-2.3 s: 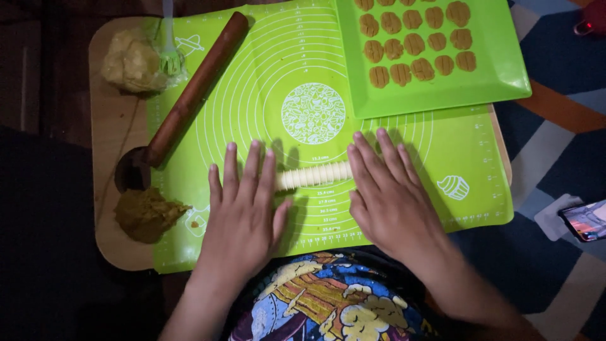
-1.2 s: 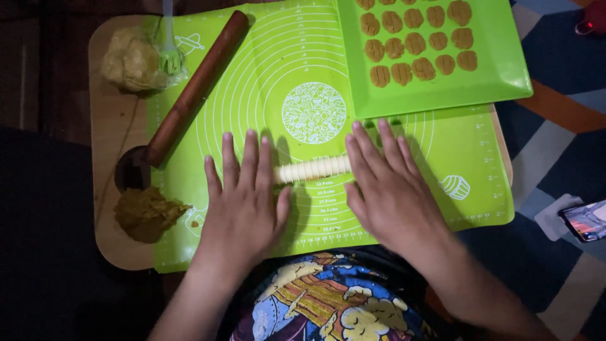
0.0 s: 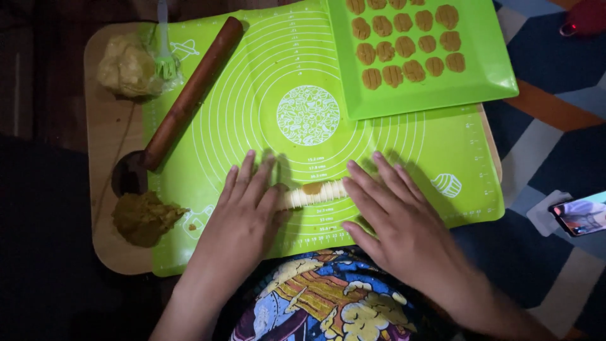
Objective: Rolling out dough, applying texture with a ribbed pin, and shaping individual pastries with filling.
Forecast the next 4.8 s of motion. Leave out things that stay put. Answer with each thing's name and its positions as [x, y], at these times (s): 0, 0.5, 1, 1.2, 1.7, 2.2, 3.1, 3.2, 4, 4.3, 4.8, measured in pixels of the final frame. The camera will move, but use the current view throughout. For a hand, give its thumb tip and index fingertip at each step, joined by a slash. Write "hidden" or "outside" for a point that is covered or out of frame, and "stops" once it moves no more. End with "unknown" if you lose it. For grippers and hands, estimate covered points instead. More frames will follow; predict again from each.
white ribbed rolling pin: [317, 194] [316, 214] [319, 227] [328, 257] [340, 278] [338, 275] [338, 276] [337, 278] [351, 276] [343, 268] [340, 269]
small piece of brown dough: [313, 188] [320, 214] [321, 225] [329, 251] [329, 261] [330, 254] [326, 250] [327, 252] [331, 241] [334, 237] [334, 242]
left hand: [287, 213]/[285, 188] [285, 227]/[284, 217] [288, 243]/[289, 224] [295, 272]/[302, 252] [301, 293]/[298, 276] [298, 291]/[297, 277] [297, 292]/[288, 283] [297, 290]/[294, 282] [292, 287]/[303, 260] [279, 278]/[295, 247] [288, 282]/[296, 251]
right hand: [341, 229]/[341, 182] [320, 232]/[305, 204] [321, 242]/[306, 219] [325, 262]/[313, 244] [329, 278]/[313, 263] [330, 274]/[313, 258] [325, 268]/[315, 256] [323, 266]/[315, 259] [327, 253]/[316, 247] [335, 252]/[314, 237] [337, 269]/[312, 237]

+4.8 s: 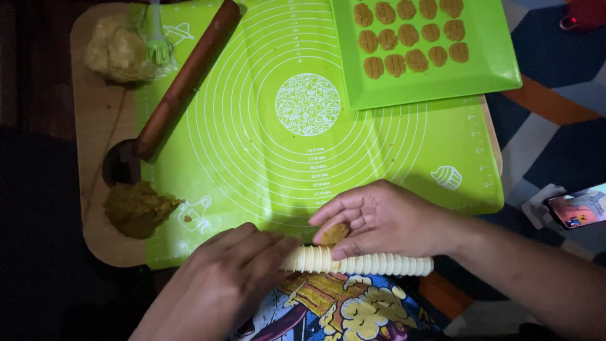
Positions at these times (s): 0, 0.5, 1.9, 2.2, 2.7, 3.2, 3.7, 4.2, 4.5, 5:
white ribbed rolling pin: [341, 261] [347, 265] [307, 268] [282, 280] [281, 281] [276, 279] [278, 279] [277, 276] [285, 275] [282, 276]
small piece of brown dough: [334, 234] [341, 228] [218, 173] [242, 169] [274, 165] [304, 161] [301, 169] [298, 178] hidden hidden
left hand: [287, 274]/[296, 243] [292, 277]/[299, 246] [264, 284]/[263, 258] [241, 300]/[238, 271] [241, 299]/[241, 272] [237, 299]/[237, 271] [242, 299]/[238, 270] [239, 296]/[237, 267] [248, 295]/[244, 266] [246, 293]/[243, 265]
right hand: [337, 261]/[311, 228] [335, 254]/[314, 229] [210, 196]/[195, 175] [176, 215]/[162, 203] [189, 202]/[174, 203] [298, 172]/[289, 153] [308, 208]/[278, 182] [296, 198]/[288, 183] [310, 193]/[279, 176] [309, 197]/[298, 170]

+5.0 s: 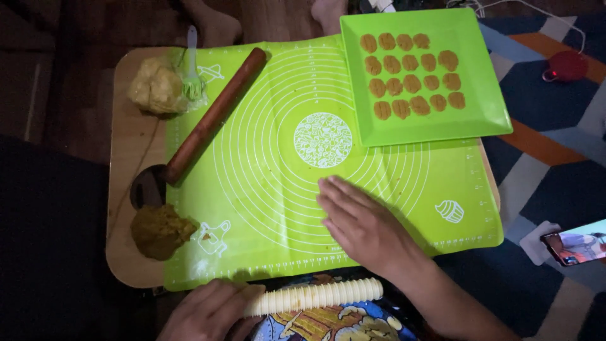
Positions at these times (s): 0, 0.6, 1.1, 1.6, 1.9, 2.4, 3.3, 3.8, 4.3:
white ribbed rolling pin: [297, 298] [304, 299] [308, 301] [309, 300] [291, 271] [235, 207] [243, 201] stops
small piece of brown dough: hidden hidden hidden [318, 199] hidden hidden hidden hidden [331, 203]
left hand: [262, 315]/[260, 286] [272, 317]/[271, 287] [277, 319]/[275, 289] [275, 316]/[274, 287] [250, 293]/[253, 265] [217, 254]/[205, 230] [228, 246]/[217, 224] stops
right hand: [323, 223]/[314, 197] [303, 227]/[306, 180] [308, 205]/[306, 167] [324, 216]/[316, 184] [327, 191]/[321, 194] [352, 219]/[331, 203] [330, 253]/[313, 203] [346, 238]/[315, 190] [371, 232]/[337, 182]

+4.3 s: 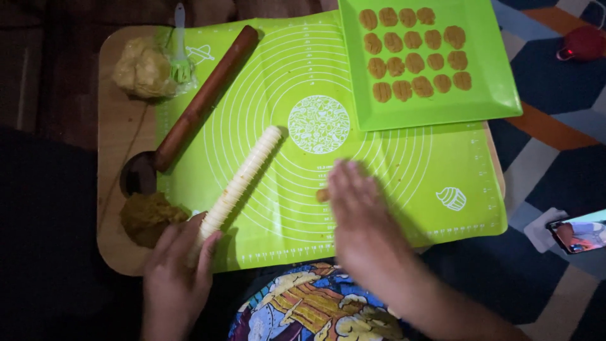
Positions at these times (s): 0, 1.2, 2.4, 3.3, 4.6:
white ribbed rolling pin: [233, 194] [233, 195] [238, 195] [238, 195] [316, 198]
small piece of brown dough: [324, 195] hidden hidden [330, 178] hidden
left hand: [216, 237]/[205, 216] [216, 237]/[207, 216] [219, 238]/[209, 217] [218, 239]/[210, 215] [277, 223]/[278, 191]
right hand: [366, 225]/[330, 173] [335, 235]/[306, 191] [349, 204]/[329, 177] [361, 205]/[332, 168] [375, 191]/[358, 169]

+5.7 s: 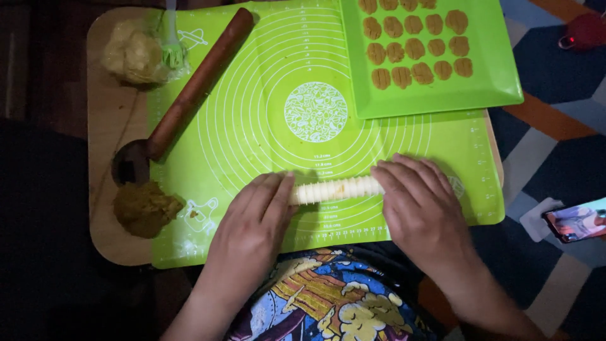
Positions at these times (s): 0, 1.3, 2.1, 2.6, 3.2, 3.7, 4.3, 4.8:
white ribbed rolling pin: [330, 191] [331, 195] [327, 178] [333, 197] [336, 200] [327, 178] [332, 196] [338, 203]
small piece of brown dough: hidden [327, 185] [327, 187] [327, 188] [327, 192] [328, 187] [325, 187] [337, 199]
left hand: [298, 208]/[293, 175] [293, 239]/[288, 177] [291, 209]/[281, 149] [291, 250]/[288, 183] [294, 255]/[293, 187] [295, 205]/[282, 150] [310, 216]/[294, 173] [299, 213]/[295, 210]
right hand: [387, 189]/[374, 169] [366, 225]/[369, 170] [354, 194]/[366, 140] [361, 233]/[371, 176] [364, 239]/[373, 180] [351, 197]/[364, 143] [353, 223]/[364, 166] [341, 233]/[321, 184]

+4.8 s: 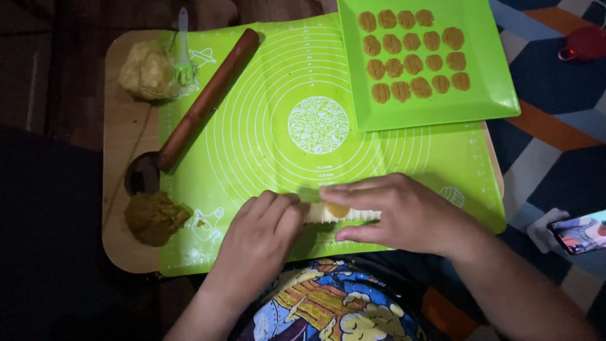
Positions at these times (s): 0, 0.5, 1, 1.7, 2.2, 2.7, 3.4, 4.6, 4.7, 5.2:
white ribbed rolling pin: [337, 212] [340, 223] [342, 225] [346, 230] [355, 239] [357, 237] [350, 244] [342, 239] [338, 236] [317, 219]
left hand: [300, 222]/[295, 219] [306, 233]/[297, 232] [306, 233]/[293, 235] [298, 237]/[297, 230] [300, 242]/[302, 229] [298, 236]/[301, 226] [299, 242]/[300, 234] [294, 235]/[295, 225] [293, 233]/[293, 224] [276, 229]/[263, 223]
right hand: [340, 241]/[321, 194] [340, 229]/[324, 208] [335, 225]/[325, 207] [334, 225]/[319, 209] [334, 224]/[320, 210] [336, 225]/[322, 206] [338, 232]/[320, 210] [342, 231]/[320, 199] [339, 229]/[320, 199] [337, 196]/[330, 194]

